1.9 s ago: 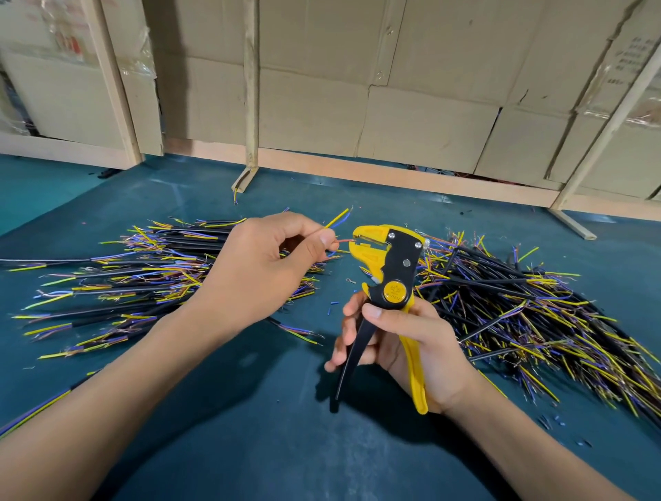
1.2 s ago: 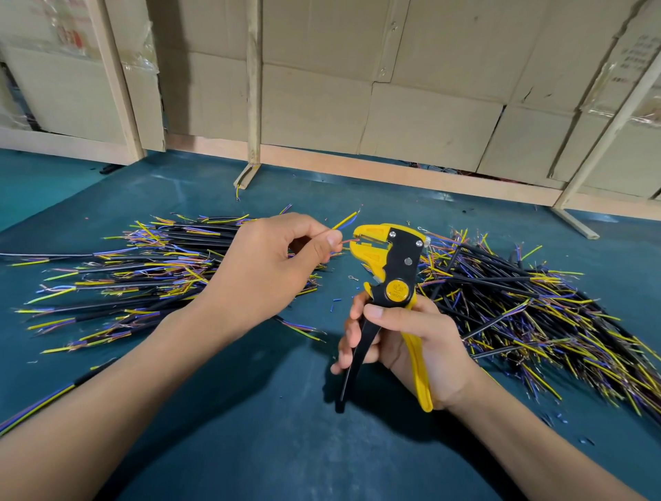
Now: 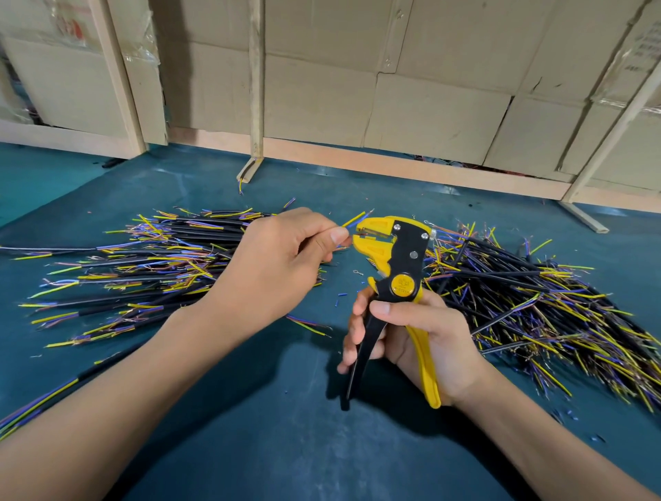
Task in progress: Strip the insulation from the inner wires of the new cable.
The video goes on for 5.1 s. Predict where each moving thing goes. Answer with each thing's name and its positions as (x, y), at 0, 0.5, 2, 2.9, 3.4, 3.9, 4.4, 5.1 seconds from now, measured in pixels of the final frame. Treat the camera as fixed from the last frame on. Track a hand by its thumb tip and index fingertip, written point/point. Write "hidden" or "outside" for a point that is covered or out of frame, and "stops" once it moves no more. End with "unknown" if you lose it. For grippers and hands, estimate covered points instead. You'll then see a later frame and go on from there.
black cable with colored inner wires: (307, 243) (307, 241) (310, 240) (301, 229) (313, 241) (323, 221) (299, 219) (305, 234)
left hand: (336, 229)/(343, 244) (335, 227)/(344, 243) (330, 222)/(331, 235) (327, 220)/(329, 210) (342, 236)/(348, 229) (321, 226)/(340, 209) (315, 221)/(327, 215) (333, 227)/(341, 227)
right hand: (366, 311)/(350, 315) (366, 311)/(349, 317) (369, 316)/(354, 319) (376, 296)/(349, 307) (378, 285)/(353, 299) (376, 288)/(353, 302) (377, 291)/(351, 305) (369, 300)/(346, 313)

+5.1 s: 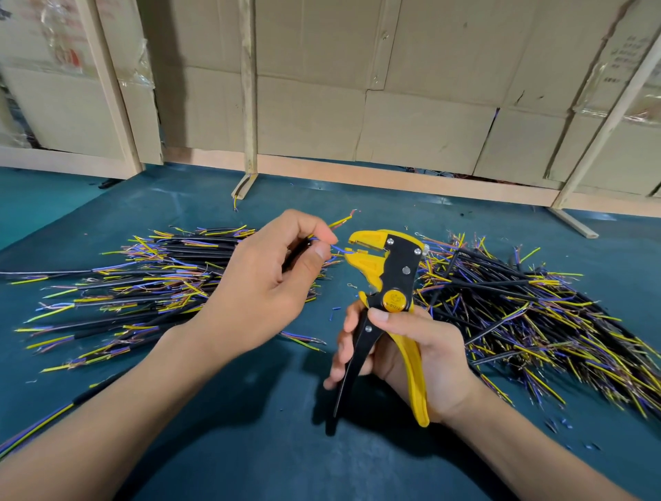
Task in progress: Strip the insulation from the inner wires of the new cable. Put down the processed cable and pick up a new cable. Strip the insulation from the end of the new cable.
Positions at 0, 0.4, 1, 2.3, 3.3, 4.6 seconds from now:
yellow and black wire stripper: (393, 302) (391, 306) (393, 304) (397, 288) (411, 280) (431, 275)
left hand: (323, 246)/(330, 245) (323, 243)/(333, 240) (324, 248)/(334, 242) (278, 259)/(277, 255) (332, 246)/(345, 254) (352, 303)/(363, 288)
right hand: (359, 317)/(338, 329) (356, 328)/(341, 337) (363, 325)/(345, 340) (359, 302)/(347, 307) (368, 294)/(366, 293) (375, 297)/(384, 284)

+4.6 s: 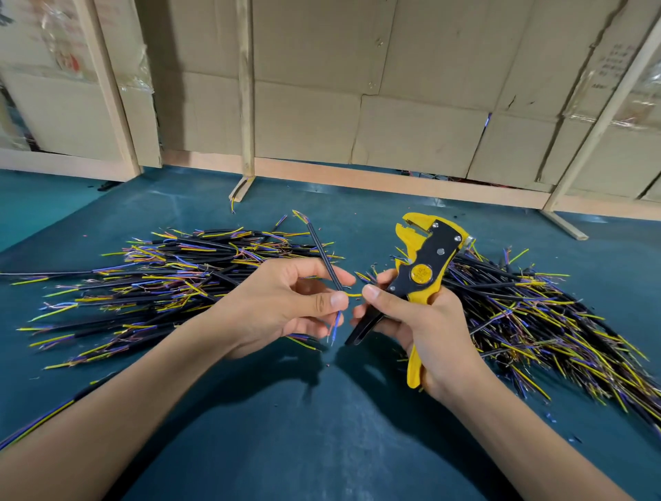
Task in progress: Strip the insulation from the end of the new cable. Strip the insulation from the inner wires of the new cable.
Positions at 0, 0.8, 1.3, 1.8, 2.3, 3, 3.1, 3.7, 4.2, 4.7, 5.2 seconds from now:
yellow and black wire stripper: (420, 275) (415, 280) (386, 301) (381, 305) (384, 306) (382, 299) (377, 305) (377, 306) (389, 300) (385, 292) (388, 289)
black cable with colored inner wires: (324, 257) (309, 231) (261, 210) (257, 224) (266, 238) (251, 237) (252, 238) (259, 255) (263, 254) hidden hidden
left hand: (345, 302)/(355, 287) (341, 271)/(349, 251) (308, 232)/(307, 210) (313, 235)/(307, 218) (324, 249)/(319, 232) (301, 236)/(295, 229) (298, 232)/(290, 224) (318, 246)/(309, 239) (321, 244)/(312, 242) (389, 224)/(382, 172) (294, 272)/(287, 268)
right hand: (366, 296)/(376, 284) (348, 303)/(362, 290) (338, 318)/(335, 320) (335, 322)/(330, 323) (336, 329)/(337, 333) (340, 319)/(333, 322) (336, 327)/(327, 327) (333, 325)/(324, 325) (356, 336)/(351, 339) (346, 300)/(340, 312) (354, 295)/(341, 307)

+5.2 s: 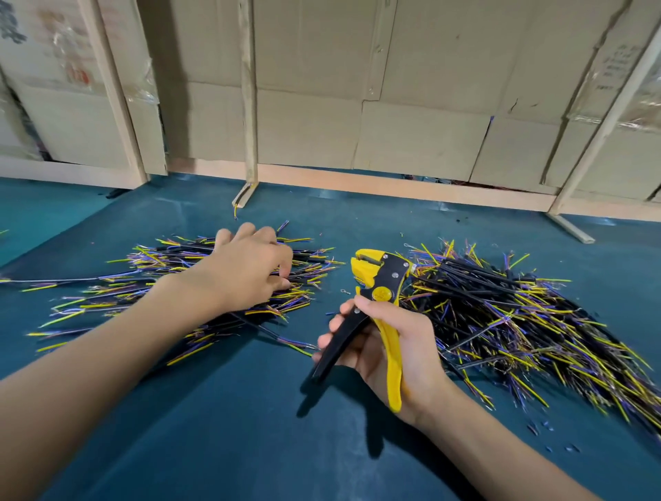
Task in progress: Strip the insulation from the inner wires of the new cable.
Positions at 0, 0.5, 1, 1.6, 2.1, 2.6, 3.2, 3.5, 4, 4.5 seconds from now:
yellow and black wire stripper: (381, 296) (390, 296) (391, 296) (379, 300) (393, 294) (407, 286) (382, 315) (378, 323) (380, 320) (383, 316)
black cable with colored inner wires: hidden (306, 258) (307, 263) (300, 267) (307, 260) (306, 259) (266, 229) (272, 236) (274, 240) (268, 238)
left hand: (292, 278)/(286, 274) (298, 245)/(312, 246) (293, 250)/(307, 259) (290, 254)/(302, 258) (339, 307)/(344, 292) (332, 304)/(346, 287) (294, 255)/(300, 235) (304, 263)/(312, 241) (314, 268)/(321, 248) (311, 266)/(317, 248)
right hand: (347, 303)/(335, 315) (342, 309)/(344, 310) (346, 309)/(342, 311) (334, 330)/(332, 320) (344, 315)/(344, 301) (354, 299)/(357, 292) (338, 326)/(330, 337) (335, 330)/(328, 342) (337, 333)/(332, 348) (343, 339)/(347, 352)

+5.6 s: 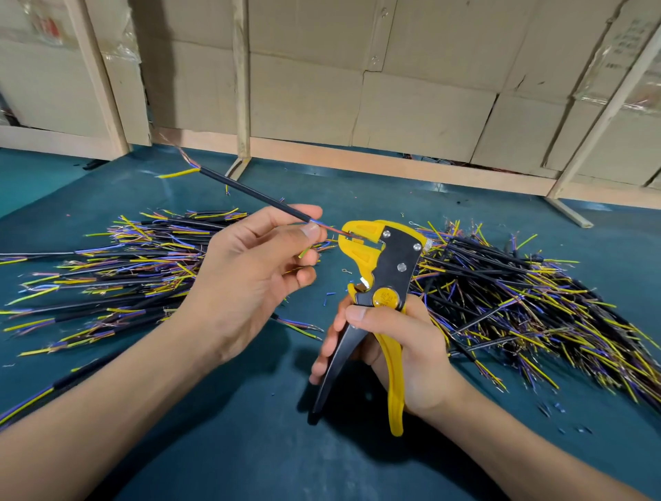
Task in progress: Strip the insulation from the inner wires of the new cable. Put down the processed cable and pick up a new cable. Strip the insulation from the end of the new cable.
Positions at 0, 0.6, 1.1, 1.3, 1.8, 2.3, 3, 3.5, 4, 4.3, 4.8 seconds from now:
yellow and black wire stripper: (386, 300) (390, 298) (396, 281) (396, 277) (399, 277) (399, 276) (414, 271) (434, 270) (434, 271) (435, 271) (442, 266)
black cable with colored inner wires: (256, 195) (253, 200) (242, 184) (275, 158) hidden hidden hidden hidden hidden hidden hidden
black cable with colored inner wires: hidden hidden hidden hidden hidden hidden hidden (299, 278) (292, 253) (294, 243) (302, 269)
black cable with colored inner wires: hidden hidden hidden hidden hidden hidden hidden (311, 280) (301, 279) (292, 292) (294, 348)
left hand: (319, 236)/(323, 220) (312, 235)/(320, 219) (301, 228)/(303, 231) (327, 207)/(331, 212) (279, 260)/(269, 250) (239, 242)/(246, 238) (334, 270)/(366, 231) (333, 285)/(326, 270) (303, 253)/(305, 250) (295, 249)/(316, 236) (328, 262)/(348, 256)
right hand: (339, 317)/(329, 332) (346, 324)/(336, 334) (368, 280)/(340, 303) (367, 270)/(344, 296) (370, 267)/(347, 292) (370, 268)/(347, 293) (359, 280)/(348, 278) (374, 278)/(384, 264) (370, 275)/(383, 267) (370, 273)/(384, 267) (375, 270)/(384, 260)

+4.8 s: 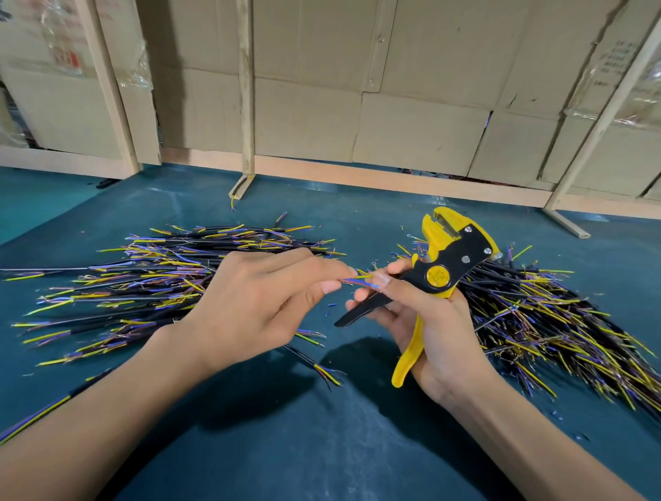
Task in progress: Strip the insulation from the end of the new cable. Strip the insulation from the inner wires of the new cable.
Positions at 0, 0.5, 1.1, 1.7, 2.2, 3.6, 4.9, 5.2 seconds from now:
yellow and black wire stripper: (437, 277) (434, 277) (431, 279) (428, 279) (401, 303) (402, 301) (387, 297) (399, 295)
black cable with colored inner wires: (305, 281) (311, 288) (325, 294) (312, 292) (278, 262) (279, 263) (291, 243) hidden
left hand: (329, 273)/(348, 268) (338, 283)/(351, 279) (354, 296)/(357, 296) (353, 281)/(345, 284) (322, 240)/(312, 254) (317, 248)/(313, 249) (322, 228)/(328, 209) (411, 235)/(422, 173)
right hand: (374, 281)/(382, 271) (369, 289)/(383, 276) (368, 289)/(380, 276) (363, 291)/(373, 277) (347, 336)/(347, 332) (364, 351)/(362, 350) (358, 302)/(342, 316) (378, 293)/(364, 307)

